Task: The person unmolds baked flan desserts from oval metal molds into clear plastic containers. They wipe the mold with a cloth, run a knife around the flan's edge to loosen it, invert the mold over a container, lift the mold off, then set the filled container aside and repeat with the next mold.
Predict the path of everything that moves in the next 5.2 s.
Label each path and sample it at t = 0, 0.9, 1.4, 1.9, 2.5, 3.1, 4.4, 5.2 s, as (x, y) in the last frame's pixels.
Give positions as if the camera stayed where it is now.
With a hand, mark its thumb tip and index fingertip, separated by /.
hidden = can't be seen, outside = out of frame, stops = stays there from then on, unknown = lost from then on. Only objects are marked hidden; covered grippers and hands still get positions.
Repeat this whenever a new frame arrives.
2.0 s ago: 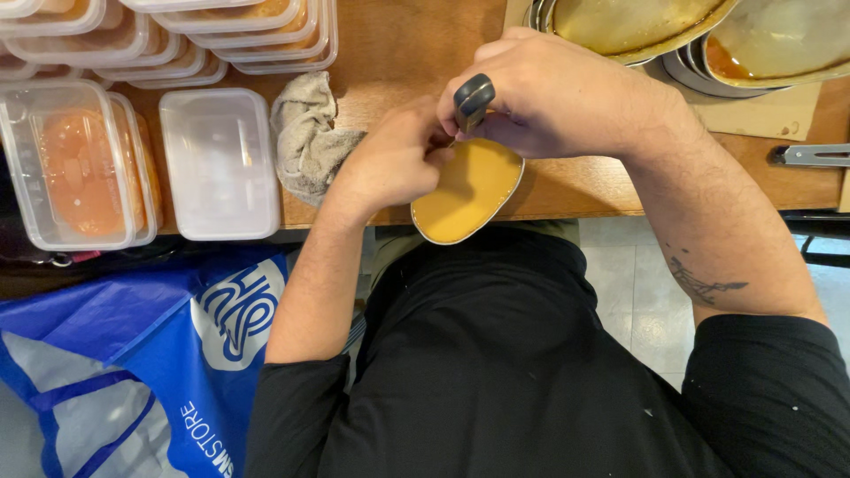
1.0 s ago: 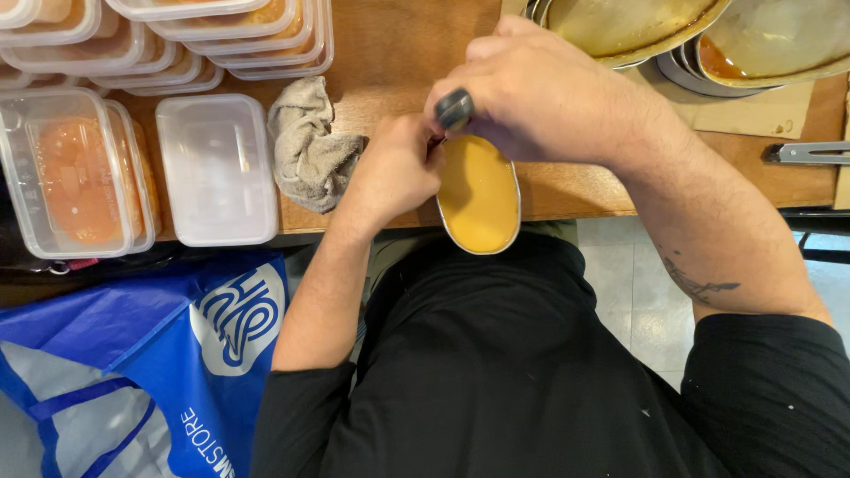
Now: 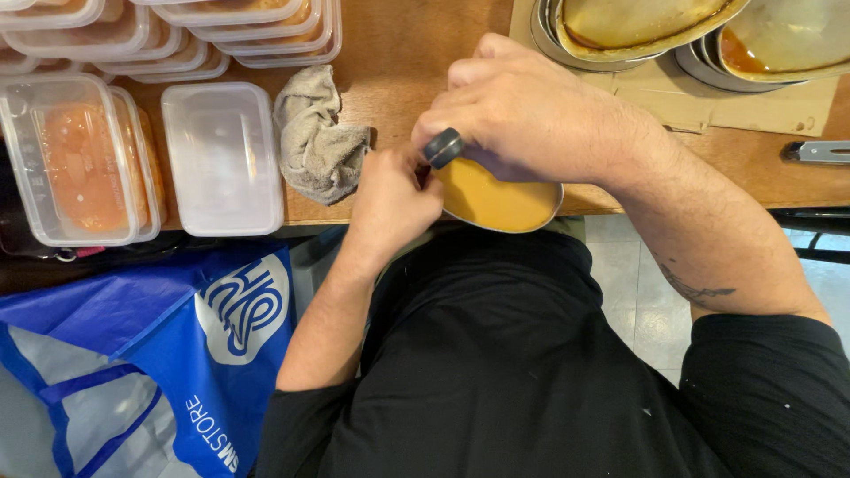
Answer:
black-handled knife: (441, 150) (477, 126) (497, 107) (491, 85) (472, 89) (490, 112) (514, 75) (517, 84)
deep oval metal mold: (495, 190) (481, 183) (486, 175) (489, 183) (478, 179) (469, 177) (487, 174) (491, 174)
oval caramel flan: (495, 195) (478, 184) (489, 178) (491, 184) (478, 180) (469, 178) (488, 176) (492, 175)
left hand: (430, 177)/(430, 170) (432, 204)/(419, 189) (447, 157)/(470, 134) (463, 147)/(468, 132) (431, 153)/(429, 142) (414, 175)/(400, 167) (443, 152)/(446, 141) (440, 141)/(450, 116)
right hand: (456, 161)/(426, 162) (479, 150)/(462, 134) (489, 137)/(478, 124) (491, 129)/(483, 115) (470, 130)/(470, 107) (472, 140)/(476, 123) (495, 113)/(494, 94) (497, 108)/(497, 95)

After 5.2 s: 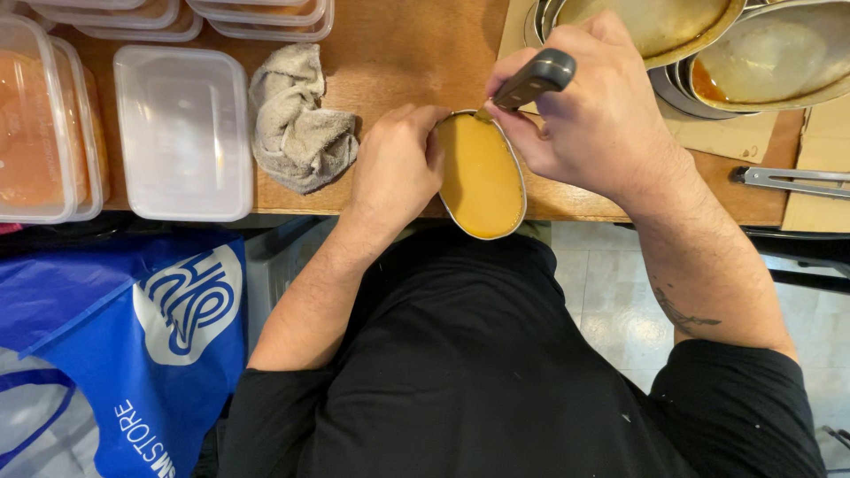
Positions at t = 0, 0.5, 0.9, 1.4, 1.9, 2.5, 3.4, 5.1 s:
black-handled knife: (521, 88) (509, 98) (494, 107) (513, 115) (562, 102) (668, 66) outside outside
deep oval metal mold: (478, 175) (486, 185) (485, 183) (472, 172) (478, 171) (487, 165) (511, 149) (511, 149)
oval caramel flan: (479, 177) (488, 186) (486, 185) (470, 174) (477, 173) (486, 166) (530, 143) (530, 143)
crumpled gray cloth: (299, 121) (299, 121) (299, 121) (299, 121) (299, 121) (299, 121) (314, 110) (327, 113)
left hand: (432, 138)/(443, 114) (429, 158)/(424, 149) (428, 154)/(451, 134) (411, 176)/(421, 149) (418, 177)/(419, 156) (428, 170)/(429, 148) (332, 128)/(311, 128) outside
right hand: (499, 110)/(503, 96) (483, 136)/(476, 115) (478, 136)/(469, 123) (503, 140)/(496, 122) (538, 130)/(536, 112) (602, 81)/(622, 55) (377, 75)/(359, 47) (514, 204)/(542, 177)

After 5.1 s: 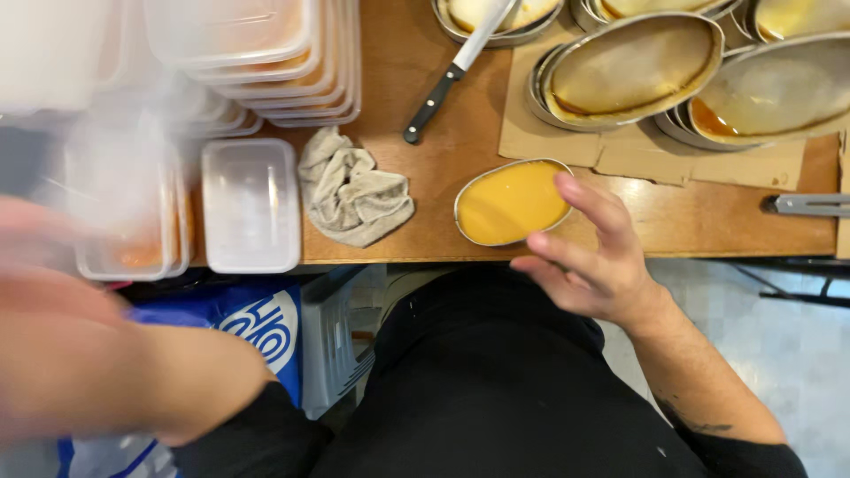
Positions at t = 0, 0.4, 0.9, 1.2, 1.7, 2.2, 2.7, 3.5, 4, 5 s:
deep oval metal mold: (514, 202) (514, 202) (514, 202) (475, 238) (468, 261) (509, 257) (506, 257) (544, 273) (524, 217) (512, 208)
oval caramel flan: (513, 203) (513, 203) (513, 203) (479, 233) (468, 257) (509, 256) (506, 256) hidden hidden hidden
clear plastic container: (113, 173) (506, 219) (512, 203) (474, 237) (464, 253) (504, 249) (502, 252) (540, 274) (516, 219) (510, 211)
left hand: outside (408, 200)/(423, 204) (404, 260)/(434, 282) (402, 271)/(423, 274) (428, 287)/(430, 266) (459, 276)/(458, 244) (454, 272)/(454, 245) (473, 296)/(483, 294) (455, 255)/(482, 229) (434, 233)/(417, 174)
right hand: (517, 258)/(530, 237) (548, 262)/(548, 210) (538, 258)/(545, 166) (499, 288)/(498, 195) (541, 266)/(544, 188) (569, 258)/(555, 230) (568, 258)/(553, 229) (609, 233)/(602, 180) (558, 220)/(573, 165) (530, 229)/(524, 225)

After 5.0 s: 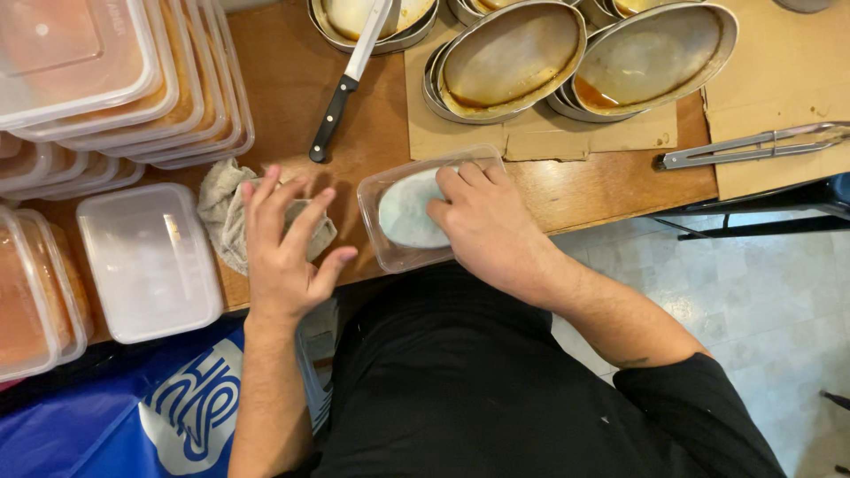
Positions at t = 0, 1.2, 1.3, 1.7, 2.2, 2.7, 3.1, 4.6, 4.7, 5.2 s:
deep oval metal mold: (432, 207) (425, 205) (425, 206) (420, 210) (447, 186) (511, 172) (558, 163) (317, 173) stops
shallow oval metal mold: (653, 58) (653, 58) (653, 58) (653, 58) (653, 58) (653, 58) (653, 58) (665, 64) (686, 60) (607, 167)
left hand: (360, 248)/(330, 191) (328, 213)/(316, 188) (328, 213)/(315, 188) (328, 215)/(314, 189) (328, 215)/(316, 191) (338, 220)/(318, 192) (405, 258)/(347, 190) (351, 214)/(230, 199) (350, 215)/(227, 198) (353, 220)/(231, 204)
right hand: (454, 225)/(447, 221) (412, 250)/(387, 177) (411, 249)/(388, 178) (409, 251)/(386, 180) (450, 236)/(450, 135) (526, 217)/(537, 112) (616, 197)/(586, 124) (744, 41)/(747, 33) (771, 46)/(768, 38) (683, 177)/(675, 160)

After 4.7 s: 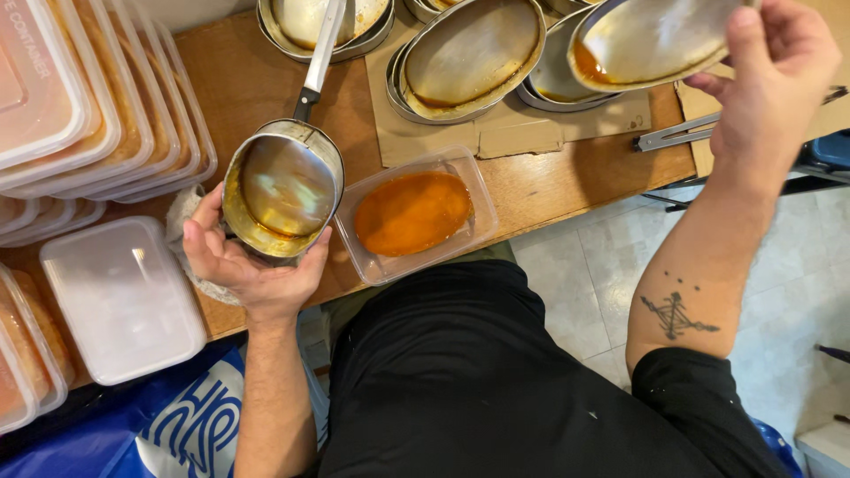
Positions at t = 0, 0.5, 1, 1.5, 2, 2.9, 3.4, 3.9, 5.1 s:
shallow oval metal mold: (657, 36) (587, 155) (540, 211) (509, 242) (501, 238) (519, 187) (705, 47) (791, 27) (502, 242)
right hand: (744, 14)/(739, 6) (665, 159)/(655, 142) (591, 245)/(626, 206) (554, 271)/(574, 260) (539, 265)/(560, 250) (582, 207)/(595, 175) (804, 43)/(770, 49) outside (546, 273)/(563, 258)

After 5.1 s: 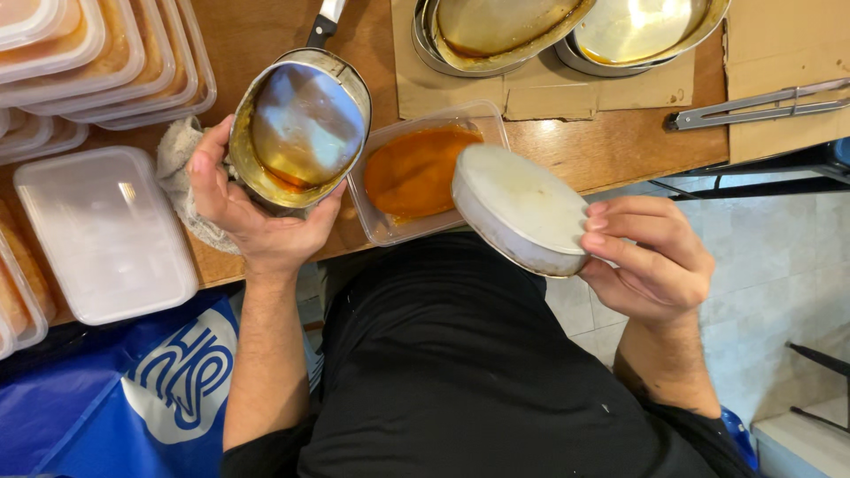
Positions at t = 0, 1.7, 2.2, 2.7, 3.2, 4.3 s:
deep oval metal mold: (300, 129) (398, 175) (505, 196) hidden hidden hidden
oval caramel flan: (420, 171) (420, 171) (420, 171) (420, 171) (420, 171) (433, 188)
shallow oval metal mold: (522, 210) (786, 21) stops
crumpled gray cloth: (186, 183) (186, 183) (186, 183) (249, 188) (255, 176) (246, 187)
left hand: (340, 181)/(199, 162) (399, 233)/(325, 200) (483, 255)/(472, 209) (275, 200)/(233, 152) (267, 203)/(254, 188) (336, 234)/(356, 194)
right hand: (565, 246)/(589, 232) (607, 165)/(599, 105) (592, 191)/(594, 134) unknown

